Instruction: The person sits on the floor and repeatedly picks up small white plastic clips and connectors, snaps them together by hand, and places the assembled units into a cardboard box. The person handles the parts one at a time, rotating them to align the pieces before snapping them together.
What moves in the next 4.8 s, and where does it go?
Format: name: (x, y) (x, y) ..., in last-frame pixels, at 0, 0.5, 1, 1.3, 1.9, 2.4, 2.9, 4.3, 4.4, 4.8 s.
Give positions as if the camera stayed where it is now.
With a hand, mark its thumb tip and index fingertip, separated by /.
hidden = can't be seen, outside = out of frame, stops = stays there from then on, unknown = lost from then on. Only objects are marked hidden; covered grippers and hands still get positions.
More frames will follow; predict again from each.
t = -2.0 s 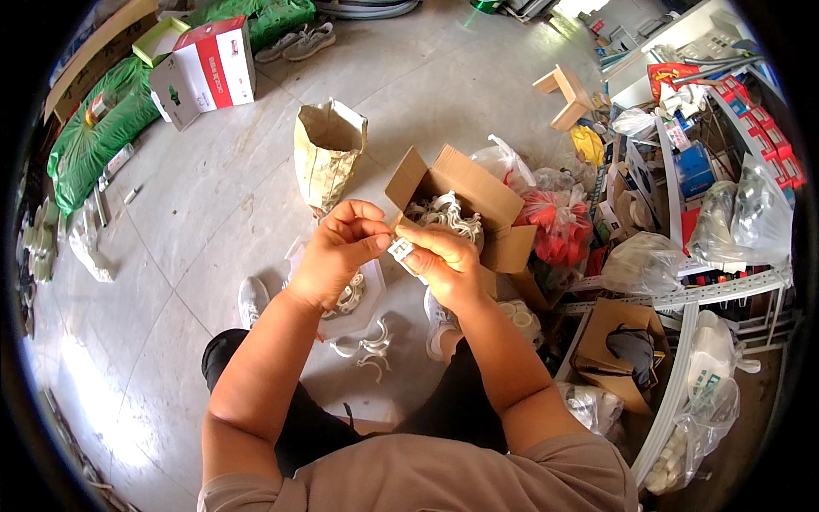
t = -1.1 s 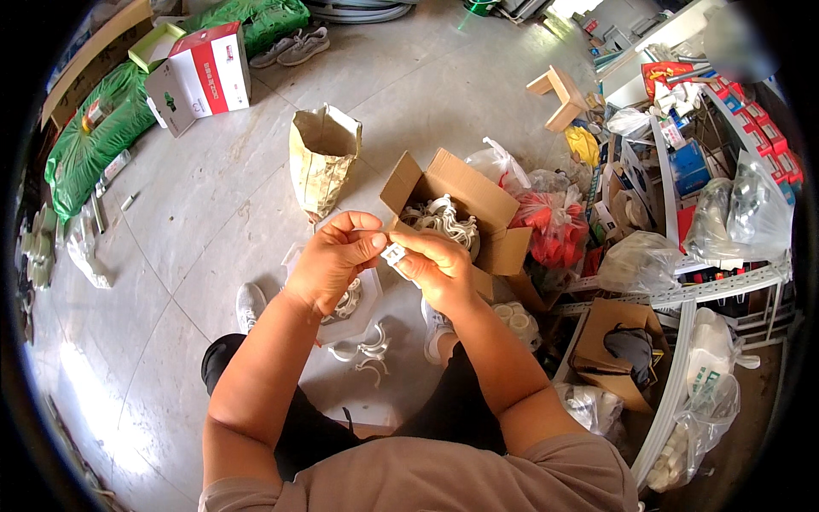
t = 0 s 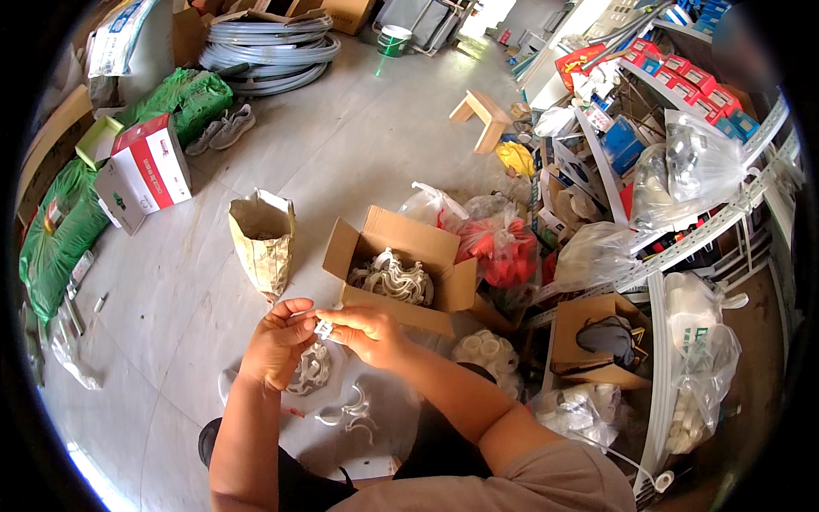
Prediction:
right hand: (333, 331)/(320, 312) (333, 332)/(321, 313) (333, 332)/(321, 313) (332, 334)/(318, 314) (332, 335)/(321, 317) (334, 335)/(325, 314) (333, 337)/(323, 318) (340, 335)/(350, 308) (339, 339)/(348, 313) (336, 344)/(344, 322)

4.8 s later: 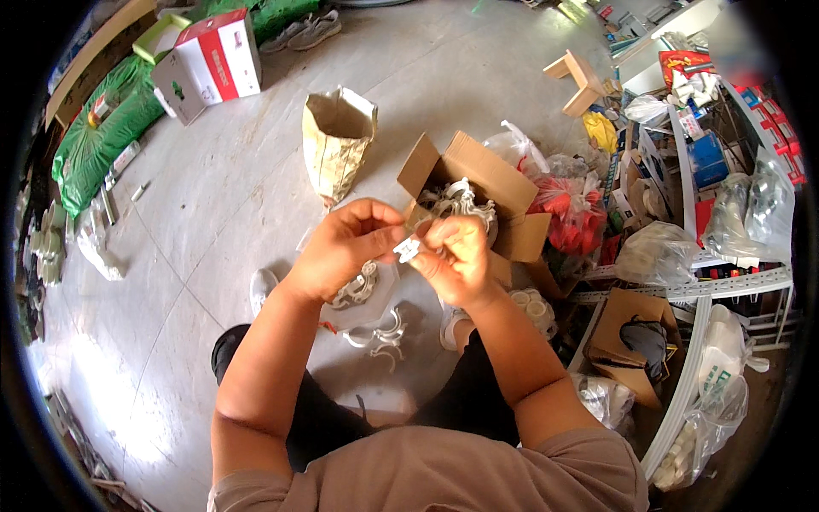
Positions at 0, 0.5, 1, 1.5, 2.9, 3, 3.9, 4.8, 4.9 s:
white plastic pipe clamp: hidden hidden hidden hidden (368, 272) (368, 273) (362, 261) (390, 262) (389, 261)
left hand: (389, 237)/(394, 227) (389, 241)/(389, 233) (389, 247)/(398, 224) (386, 244)/(382, 233) (255, 223)/(266, 217) (252, 225)/(263, 220) (294, 208)/(303, 209) (370, 245)/(372, 236) (371, 249)/(372, 236)
right hand: (412, 263)/(428, 240) (404, 267)/(420, 254) (421, 264)/(440, 237) (406, 261)/(425, 241) (371, 299)/(369, 298) (369, 299)/(365, 296) (369, 245)/(366, 253) (402, 251)/(401, 260) (401, 250)/(400, 258)

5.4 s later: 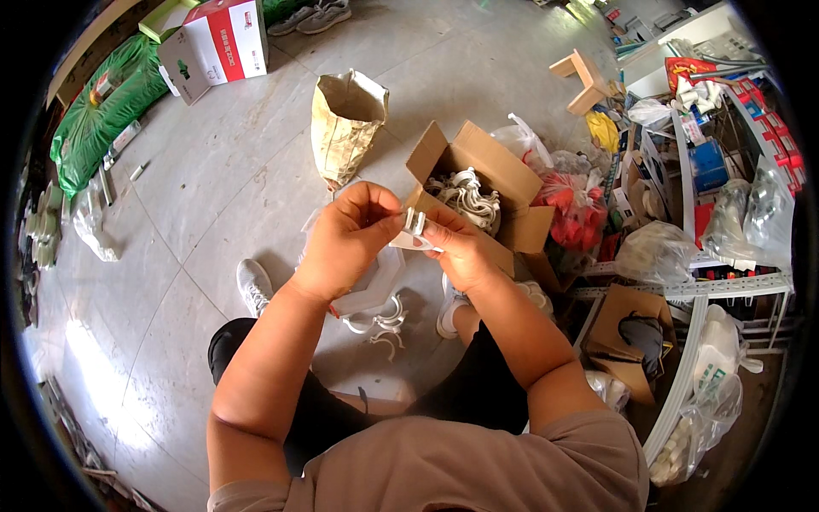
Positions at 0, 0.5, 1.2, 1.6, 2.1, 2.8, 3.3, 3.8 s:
white plastic pipe clamp: (415, 230) (417, 229) (450, 225) (451, 215) (419, 223) stops
left hand: (396, 222)/(397, 208) (397, 218)/(394, 204) (369, 187)/(369, 187) (408, 229)/(411, 213) (399, 212)/(401, 216) (404, 216)/(407, 217) (395, 200)/(404, 219) (387, 201)/(393, 200)
right hand: (429, 220)/(422, 229) (431, 220)/(423, 226) (476, 198)/(452, 214) (474, 185)/(447, 199) (411, 231)/(411, 224) (416, 233)/(418, 234) (418, 238)/(429, 237) (416, 236)/(430, 236)

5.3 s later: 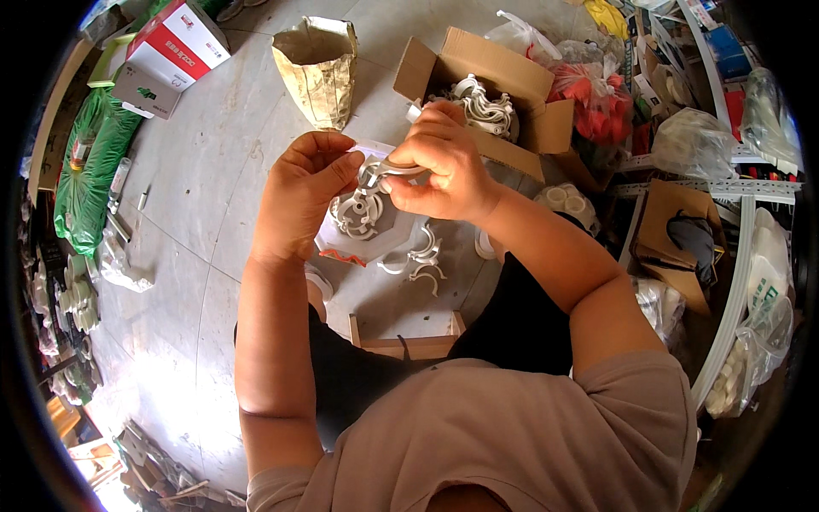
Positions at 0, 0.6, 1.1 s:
left hand: (352, 156)/(350, 144) (354, 158)/(346, 157) (367, 152)/(367, 154)
right hand: (393, 181)/(409, 173) (390, 168)/(388, 165) (404, 159)/(404, 161)

